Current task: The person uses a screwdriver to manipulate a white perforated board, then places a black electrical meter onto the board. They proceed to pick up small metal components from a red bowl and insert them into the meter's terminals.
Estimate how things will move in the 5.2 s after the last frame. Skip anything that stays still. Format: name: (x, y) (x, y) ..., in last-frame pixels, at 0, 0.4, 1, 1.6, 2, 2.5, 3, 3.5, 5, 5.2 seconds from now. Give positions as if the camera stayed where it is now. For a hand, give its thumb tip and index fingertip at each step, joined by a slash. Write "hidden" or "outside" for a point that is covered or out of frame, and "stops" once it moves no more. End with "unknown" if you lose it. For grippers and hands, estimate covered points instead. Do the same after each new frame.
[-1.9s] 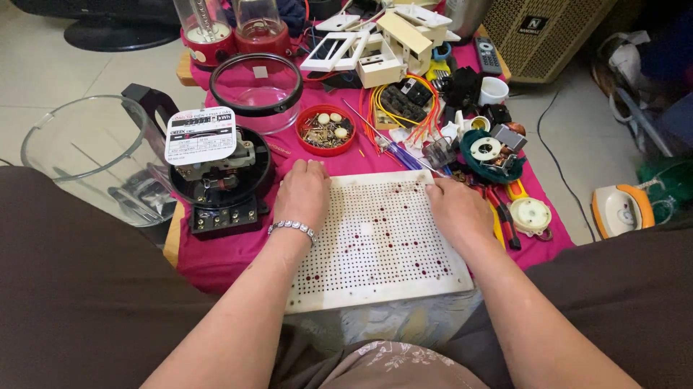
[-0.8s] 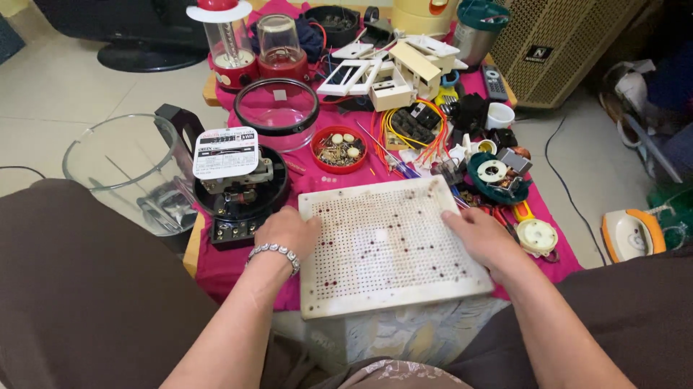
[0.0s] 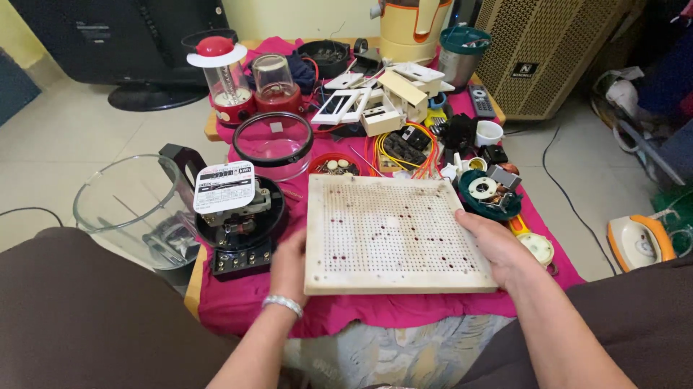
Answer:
white perforated board: (392, 232) (384, 232) (378, 249) (367, 267) (370, 255) (373, 253) (371, 258) (369, 257) (377, 266) (376, 265)
left hand: (317, 248)/(321, 231) (414, 320)/(405, 266) (422, 343)/(441, 316) (433, 373)/(450, 326) (432, 378)/(452, 333) (430, 383)/(454, 339) (434, 384)/(457, 338) (447, 365)/(454, 342) (319, 253)/(302, 228) (319, 252)/(304, 228)
right hand: (457, 213)/(456, 215) (454, 215)/(441, 223) (444, 221)/(435, 226) (431, 231)/(424, 233) (435, 230)/(427, 232) (434, 223)/(436, 226) (432, 228)/(443, 229) (419, 231)/(440, 226) (429, 251)/(448, 243) (428, 251)/(446, 242)

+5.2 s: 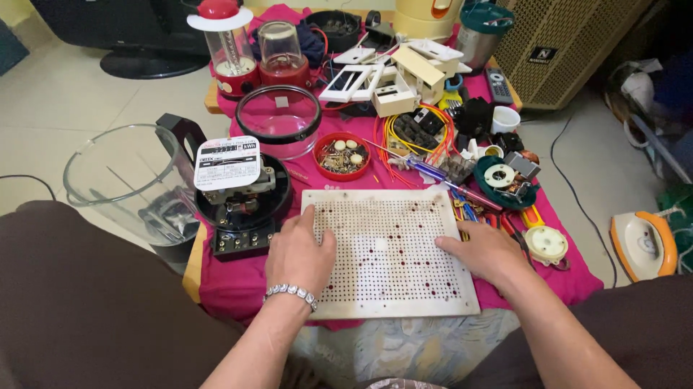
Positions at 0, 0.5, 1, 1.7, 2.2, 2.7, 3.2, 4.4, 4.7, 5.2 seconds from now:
left hand: (328, 235)/(312, 209) (321, 235)/(310, 215) (325, 234)/(315, 219) (326, 237)/(314, 217) (325, 234)/(315, 215) (328, 229)/(323, 214) (323, 223)/(322, 210) (330, 230)/(322, 209) (323, 237)/(316, 226) (323, 229)/(315, 219)
right hand: (440, 238)/(457, 230) (430, 237)/(448, 237) (435, 223)/(452, 220) (432, 212)/(448, 207) (424, 210)/(444, 192) (429, 216)/(450, 203) (431, 212)/(455, 193) (420, 227)/(449, 203) (420, 227)/(449, 202) (408, 233)/(426, 210)

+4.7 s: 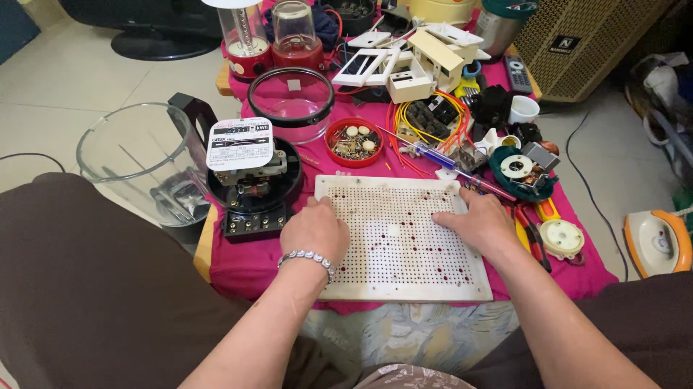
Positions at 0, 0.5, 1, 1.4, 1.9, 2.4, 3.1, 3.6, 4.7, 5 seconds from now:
black electrical meter with white faceplate: (251, 176) (251, 176) (251, 176) (251, 181) (246, 161) (351, 213) (391, 240) (383, 216) (369, 228) (369, 228)
left hand: (334, 223)/(326, 212) (334, 214)/(325, 205) (228, 199)/(223, 191) (222, 198)/(221, 202) (202, 178)/(187, 158) (296, 169)/(312, 166) (353, 186)/(349, 194) (321, 160)/(349, 164) (337, 172)/(338, 203) (321, 168)/(341, 185)
right hand: (432, 216)/(463, 192) (421, 221)/(439, 198) (329, 190)/(326, 182) (274, 188)/(288, 196) (284, 168)/(296, 148) (392, 208)/(390, 185) (427, 242)/(420, 240) (416, 223)/(412, 224) (409, 231)/(411, 223) (405, 232)/(408, 227)

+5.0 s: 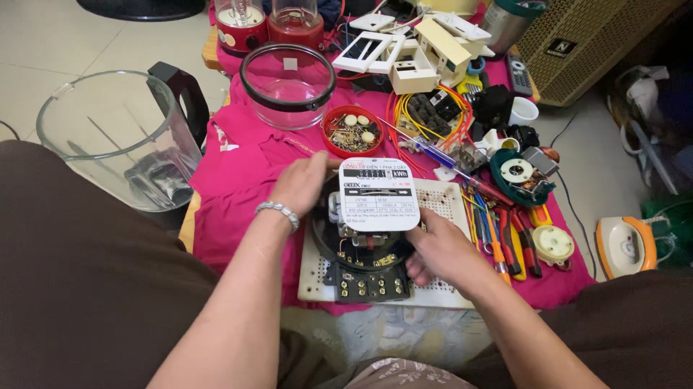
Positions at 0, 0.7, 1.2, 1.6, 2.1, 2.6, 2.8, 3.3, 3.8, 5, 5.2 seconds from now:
black electrical meter with white faceplate: (370, 221) (367, 224) (361, 226) (360, 227) (361, 226) (361, 228) (360, 229) (363, 229) (361, 230) stops
left hand: (324, 154)/(341, 173) (319, 217)/(315, 196) (310, 214)/(309, 203) (309, 212)/(308, 208) (312, 220)/(310, 217) (317, 230)/(307, 234) (316, 225)/(300, 228) (306, 231)/(306, 243) (303, 233)/(303, 244) (309, 210)/(316, 192) (343, 161)/(344, 171)
right hand: (408, 229)/(409, 222) (410, 239)/(404, 242) (404, 247)/(403, 249) (393, 250)/(396, 249) (392, 249)/(395, 248) (390, 251)/(396, 243) (389, 252)/(393, 246) (394, 251)/(394, 247) (395, 254)/(394, 251) (392, 255)/(402, 217) (388, 256)/(401, 216)

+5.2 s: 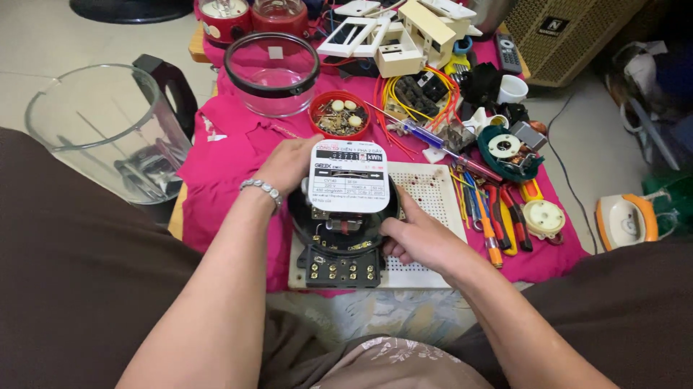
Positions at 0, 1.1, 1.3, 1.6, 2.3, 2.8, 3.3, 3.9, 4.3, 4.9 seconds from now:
red bowl of screws: (339, 116) (339, 116) (339, 116) (339, 116) (339, 116) (339, 116) (339, 116) (331, 110) (331, 117) (352, 123)
left hand: (328, 139)/(331, 150) (303, 150)/(304, 163) (305, 162)/(301, 167) (309, 166)/(306, 167) (307, 165)/(308, 175) (314, 161)/(301, 170) (303, 164)/(290, 190) (315, 129)/(324, 126) (326, 143)/(316, 137) (335, 146)/(331, 137)
right hand: (376, 228)/(390, 192) (376, 231)/(392, 195) (377, 229)/(391, 195) (376, 228)/(388, 194) (379, 230)/(390, 192) (391, 207)/(411, 190) (442, 208)/(464, 204) (407, 186)/(403, 175) (409, 185)/(403, 176) (375, 128)/(385, 130)

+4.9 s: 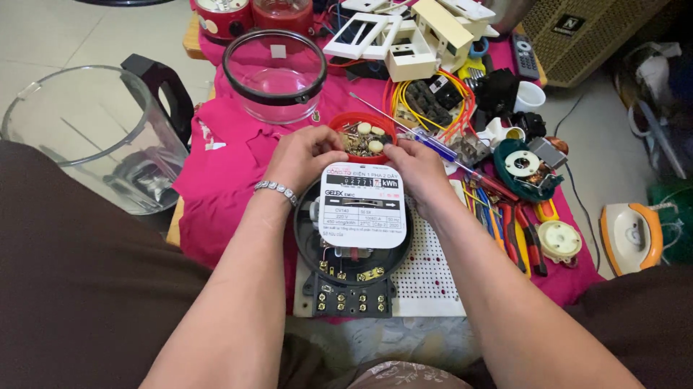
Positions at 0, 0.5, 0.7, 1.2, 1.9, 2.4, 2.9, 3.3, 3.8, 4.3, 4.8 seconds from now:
red bowl of screws: (363, 138) (431, 162) (444, 201) (445, 228) stops
left hand: (344, 161)/(340, 151) (319, 162)/(321, 150) (316, 157)/(312, 160) (304, 167)/(313, 182) (305, 167)/(317, 183) (305, 170)/(314, 185) (304, 170)/(313, 184) (304, 171)/(311, 184) (306, 169)/(313, 183) stops
right hand: (388, 144)/(397, 144) (463, 176)/(467, 161) (482, 210)/(482, 190) (497, 231)/(495, 220) (442, 245)/(438, 232) (459, 239)/(451, 227) (420, 228)/(416, 219) (439, 220)/(435, 211) (484, 232)/(467, 224) (459, 228)/(450, 218) (449, 233)/(436, 217)

